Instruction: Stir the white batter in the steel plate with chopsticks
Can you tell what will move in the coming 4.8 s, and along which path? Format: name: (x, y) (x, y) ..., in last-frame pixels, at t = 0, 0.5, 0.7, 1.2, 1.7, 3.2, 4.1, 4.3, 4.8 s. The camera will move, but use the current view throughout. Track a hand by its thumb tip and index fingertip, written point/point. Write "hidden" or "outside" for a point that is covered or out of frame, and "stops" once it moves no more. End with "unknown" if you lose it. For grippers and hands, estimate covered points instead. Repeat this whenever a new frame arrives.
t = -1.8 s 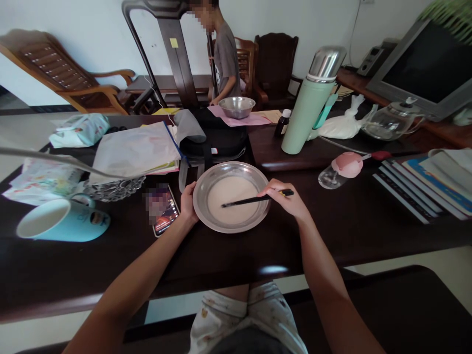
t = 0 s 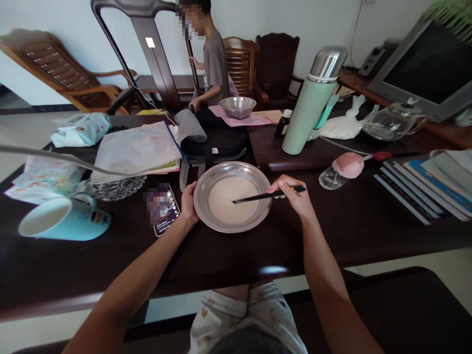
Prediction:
pair of black chopsticks: (268, 196) (265, 198) (259, 194) (263, 191) (264, 193) (264, 201) (258, 198) (266, 192) (270, 196)
right hand: (275, 181)/(268, 192) (272, 184)/(264, 195) (267, 188)/(260, 195) (270, 183)/(264, 192) (273, 182)/(265, 193) (271, 185)/(264, 198) (267, 188)/(261, 197) (273, 182)/(266, 191) (276, 181)/(267, 192)

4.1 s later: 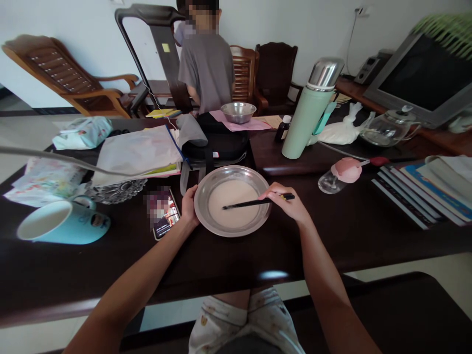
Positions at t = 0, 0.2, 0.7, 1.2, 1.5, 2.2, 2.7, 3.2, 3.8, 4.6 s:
pair of black chopsticks: (259, 202) (267, 196) (271, 200) (264, 203) (269, 200) (262, 195) (268, 199) (266, 203) (259, 199) (261, 198)
right hand: (268, 191)/(262, 201) (274, 186)/(267, 195) (277, 185)/(268, 195) (272, 189)/(264, 198) (276, 185)/(266, 196) (269, 188)/(264, 197) (275, 183)/(267, 195) (273, 186)/(266, 198) (267, 191)/(261, 200) (269, 190)/(262, 199)

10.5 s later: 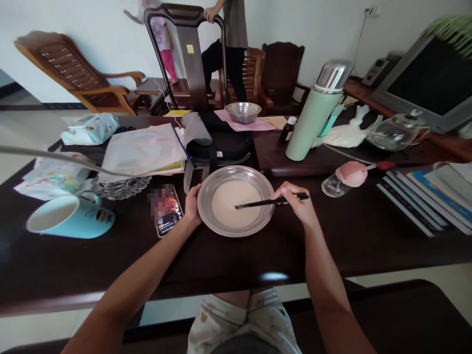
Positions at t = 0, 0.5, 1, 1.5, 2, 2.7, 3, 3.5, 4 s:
pair of black chopsticks: (272, 202) (265, 204) (261, 201) (269, 196) (275, 201) (267, 197) (260, 203) (266, 198) (271, 199)
right hand: (277, 188)/(270, 199) (272, 194)/(264, 203) (270, 194)/(263, 201) (275, 189)/(268, 196) (281, 186)/(272, 197) (274, 190)/(267, 196) (270, 196)/(264, 203) (273, 191)/(266, 199) (278, 187)/(269, 196)

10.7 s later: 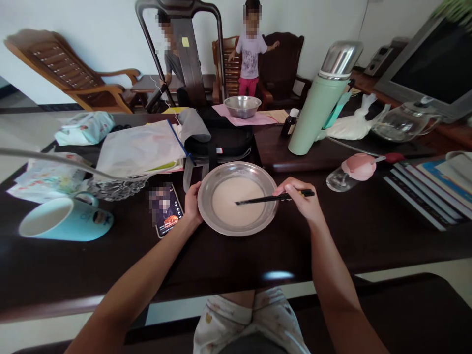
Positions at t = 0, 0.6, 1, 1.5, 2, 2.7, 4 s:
pair of black chopsticks: (275, 198) (264, 201) (264, 200) (271, 195) (275, 199) (270, 196) (276, 200)
right hand: (282, 185)/(272, 194) (273, 193)/(266, 200) (273, 192)/(266, 200) (277, 188)/(268, 196) (281, 186)/(271, 198) (277, 188)/(269, 196) (282, 185)/(272, 196)

